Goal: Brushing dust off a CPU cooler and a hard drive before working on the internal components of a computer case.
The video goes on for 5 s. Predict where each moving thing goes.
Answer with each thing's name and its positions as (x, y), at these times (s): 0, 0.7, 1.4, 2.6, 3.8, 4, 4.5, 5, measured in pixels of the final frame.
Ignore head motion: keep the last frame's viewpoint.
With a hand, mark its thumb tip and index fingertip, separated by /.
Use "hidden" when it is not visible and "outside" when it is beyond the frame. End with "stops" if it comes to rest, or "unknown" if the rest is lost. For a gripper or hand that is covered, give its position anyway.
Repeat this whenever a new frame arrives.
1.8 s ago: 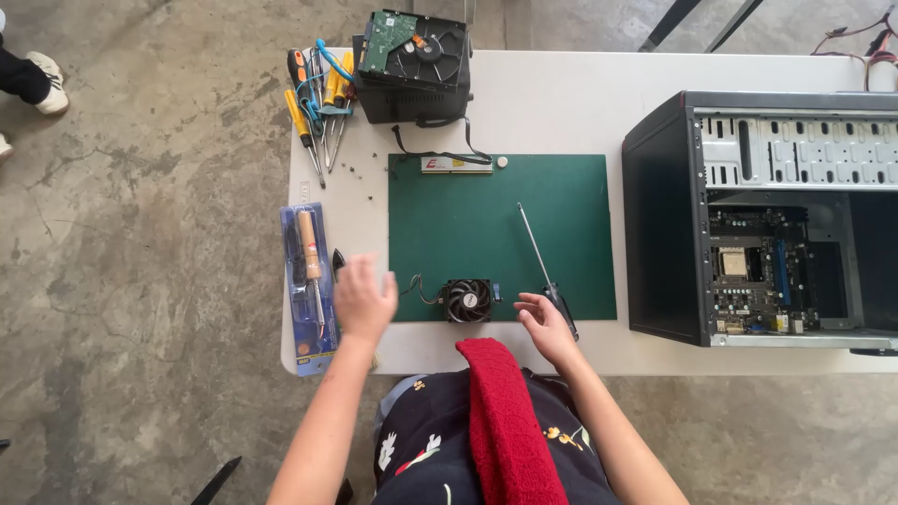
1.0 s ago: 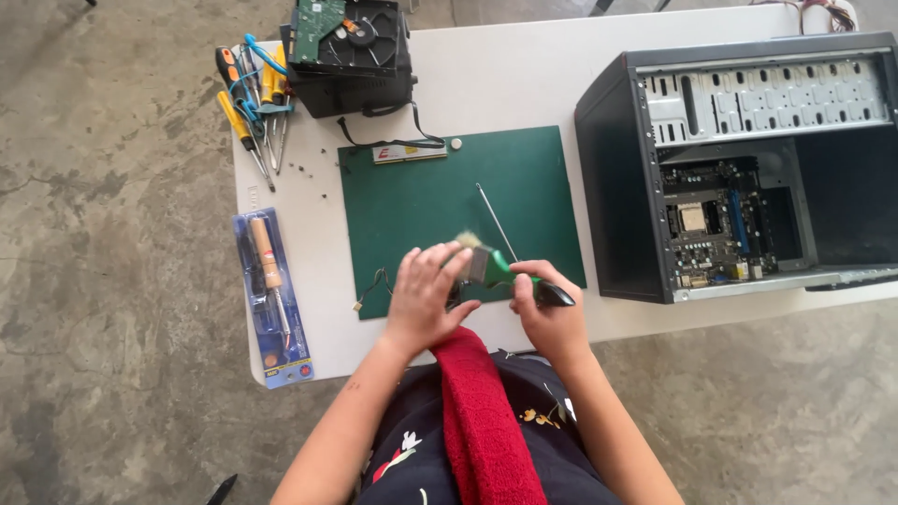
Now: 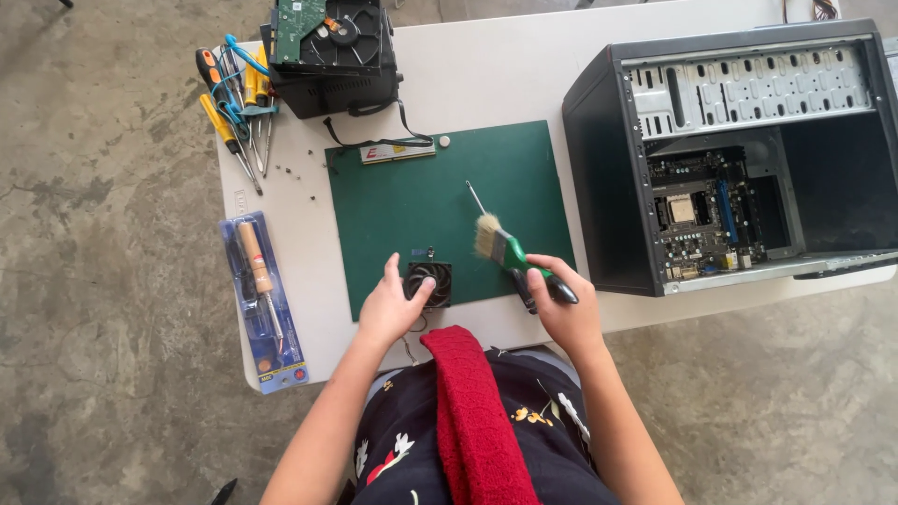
green-handled paintbrush: (516, 258) (497, 346) (443, 335) (448, 294) (352, 347) (428, 210) (375, 238) (318, 360)
CPU cooler with fan and heatsink: (428, 285) (432, 278) (407, 292) (393, 279) (291, 289) (205, 308) (221, 330) (214, 346)
left hand: (431, 282)/(395, 256) (423, 310)/(424, 255) (393, 327)/(396, 270) (377, 302)/(373, 255) (280, 302)/(259, 266) (190, 331)/(172, 288) (205, 352)/(180, 312) (194, 372)/(168, 329)
right hand: (532, 272)/(526, 258) (539, 326)/(517, 324) (476, 315)/(465, 313) (465, 305)/(458, 295) (374, 366)/(376, 358) (435, 240)/(432, 219) (388, 272)/(376, 254) (348, 357)/(337, 352)

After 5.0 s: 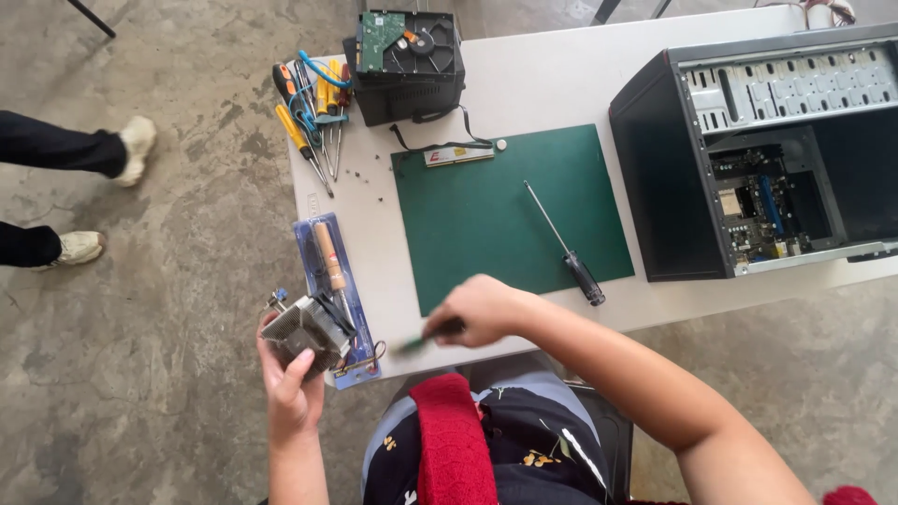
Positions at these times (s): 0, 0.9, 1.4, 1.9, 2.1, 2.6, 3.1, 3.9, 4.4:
green-handled paintbrush: (417, 342) (537, 311) (501, 286) (507, 285) (509, 280) (524, 279) (527, 279) (528, 294) (517, 291)
CPU cooler with fan and heatsink: (307, 335) (437, 275) (450, 280) stops
left hand: (308, 353)/(279, 314) (444, 284)/(424, 247) (455, 289)/(442, 254) (455, 287)/(444, 253) (454, 286)/(443, 251) (457, 290)/(442, 253) (458, 289)/(441, 252) (475, 283)/(442, 257) (471, 280)/(436, 258)
right hand: (441, 341)/(427, 338) (552, 318)/(539, 305) (493, 282)/(488, 268) (500, 281)/(489, 267) (499, 274)/(488, 260) (519, 284)/(503, 273) (523, 287)/(510, 279) (519, 302)/(505, 289) (506, 300)/(493, 292)

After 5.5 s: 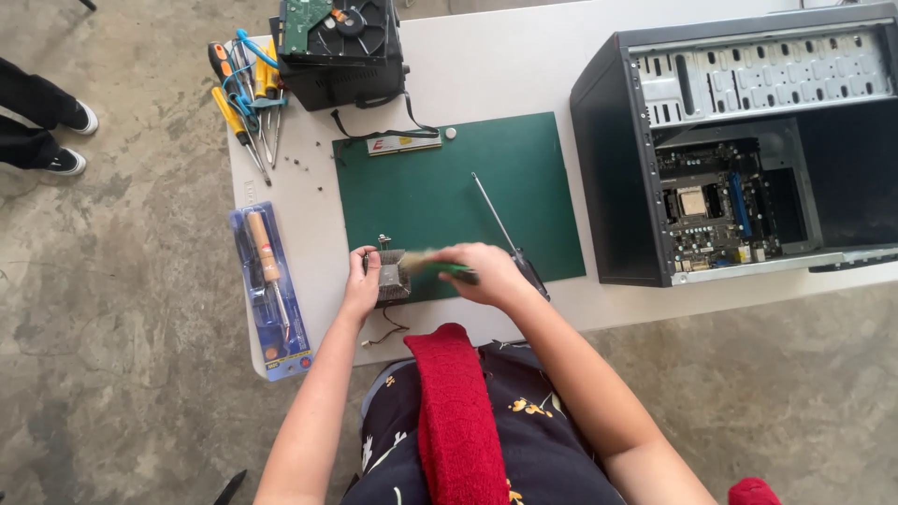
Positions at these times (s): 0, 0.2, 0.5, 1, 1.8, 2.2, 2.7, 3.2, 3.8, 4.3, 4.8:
green-handled paintbrush: (443, 267) (432, 272) (450, 256) (457, 258) (468, 266) (468, 272) (480, 264) (479, 260) (466, 270) (453, 278) (455, 283)
CPU cooler with fan and heatsink: (390, 275) (395, 274) (399, 273) (406, 273) (410, 273) (411, 269) (410, 273) (412, 273) (421, 270) stops
left hand: (373, 250)/(374, 250) (370, 254)/(382, 243) (379, 260)/(383, 241) (395, 259)/(393, 244) (398, 260)/(394, 244) (405, 258)/(399, 244) (403, 262)/(398, 246) (408, 263)/(400, 248) (400, 265)/(411, 240) (344, 104)/(339, 68) (336, 45)/(339, 53)
right hand: (440, 277)/(433, 262) (431, 280)/(423, 266) (442, 262)/(430, 244) (448, 261)/(435, 244) (455, 266)/(445, 247) (457, 272)/(447, 251) (473, 263)/(463, 244) (471, 263)/(463, 242) (451, 265)/(442, 241) (439, 281)/(430, 261) (444, 284)/(435, 263)

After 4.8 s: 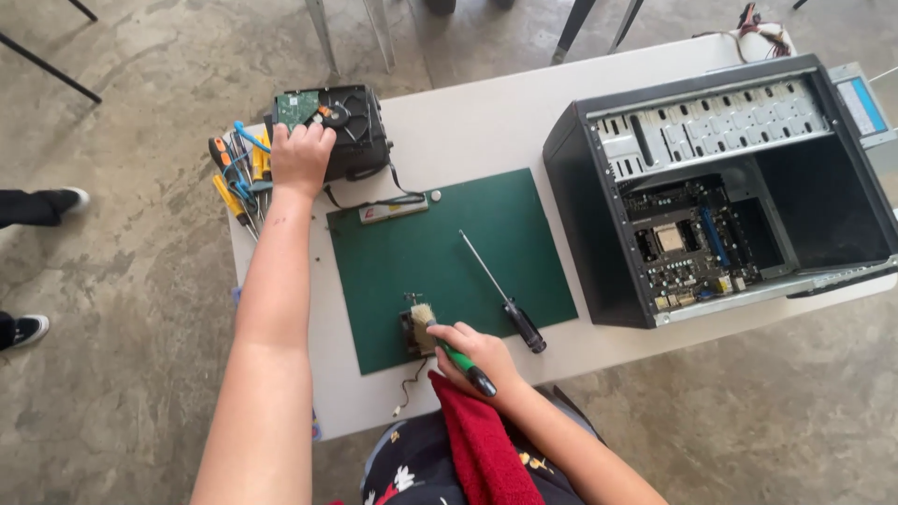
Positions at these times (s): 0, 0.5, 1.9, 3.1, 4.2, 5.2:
green-handled paintbrush: (449, 349) (450, 349) (448, 328) (432, 337) (442, 323) (446, 332)
hard drive with green circuit board: (323, 115) (364, 289) (388, 252) stops
left hand: (323, 133)/(326, 140) (340, 290)/(340, 299) (383, 324)/(400, 280) (422, 365)/(410, 306) (423, 350)/(411, 305) (415, 316)/(412, 306)
right hand: (439, 351)/(428, 332) (439, 352)/(426, 333) (431, 327)/(422, 304) (425, 347)/(411, 328) (448, 334)/(438, 324) (448, 346)/(442, 330)

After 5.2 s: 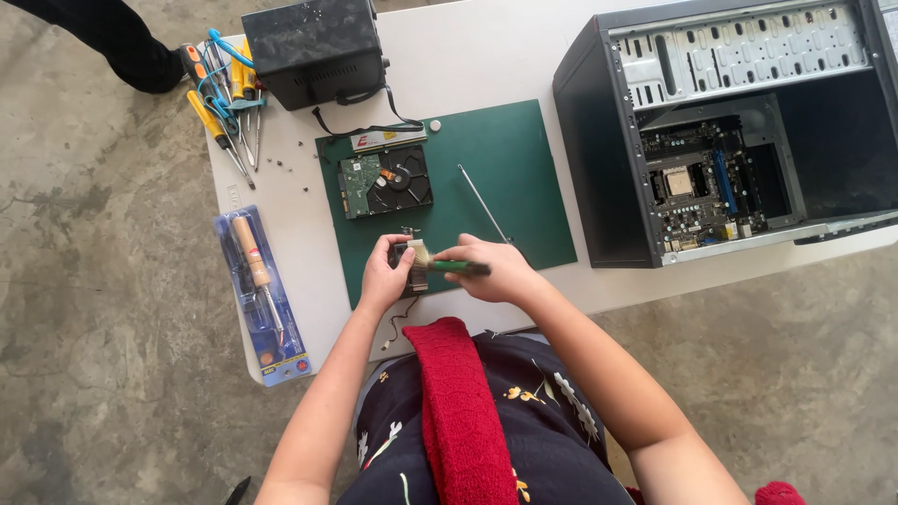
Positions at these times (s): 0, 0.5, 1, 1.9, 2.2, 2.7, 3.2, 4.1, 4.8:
green-handled paintbrush: (445, 264) (475, 250) (466, 244) (485, 252) (496, 254) (485, 236) (506, 239) (422, 282) (419, 261)
CPU cooler with fan and heatsink: (408, 265) (412, 266) (412, 264) (401, 257) (410, 252) (405, 257) (408, 248) (390, 272) (392, 274)
left hand: (412, 250)/(408, 239) (407, 248)/(408, 237) (391, 248)/(407, 237) (402, 262)/(377, 225) (416, 272)/(403, 239) (419, 285)/(403, 220) (407, 279)/(414, 218) (416, 295)/(377, 251) (418, 294)/(379, 251)
right hand: (447, 278)/(441, 262) (467, 258)/(467, 244) (459, 249)/(471, 252) (469, 253)/(461, 226) (484, 251)/(476, 229) (499, 227)/(500, 230) (532, 222)/(536, 221) (411, 291)/(413, 282) (415, 271)/(428, 266)

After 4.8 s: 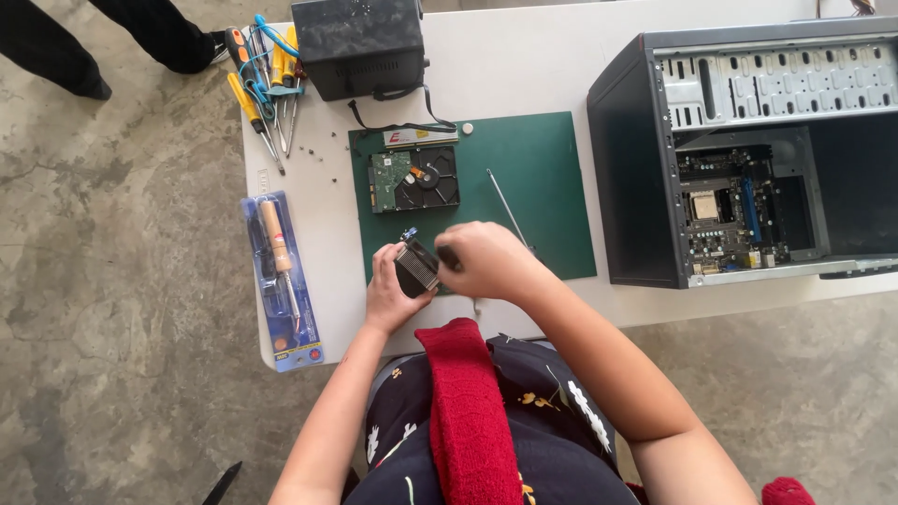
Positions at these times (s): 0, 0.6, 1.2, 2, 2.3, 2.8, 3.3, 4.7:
green-handled paintbrush: (446, 257) (440, 250) (436, 247) (442, 226) (459, 239) (452, 286) (448, 286) (494, 250)
left hand: (435, 291)/(401, 244) (434, 289)/(401, 244) (434, 291)/(401, 245) (426, 285)/(389, 241) (410, 272)/(396, 246) (401, 268)/(396, 244) (397, 267)/(399, 243) (395, 279)/(397, 245)
right hand: (442, 266)/(454, 263) (444, 259)/(445, 255) (430, 263)/(429, 242) (430, 239)/(419, 220) (445, 243)/(434, 223) (440, 289)/(432, 276) (434, 295)/(426, 281) (483, 250)/(471, 230)

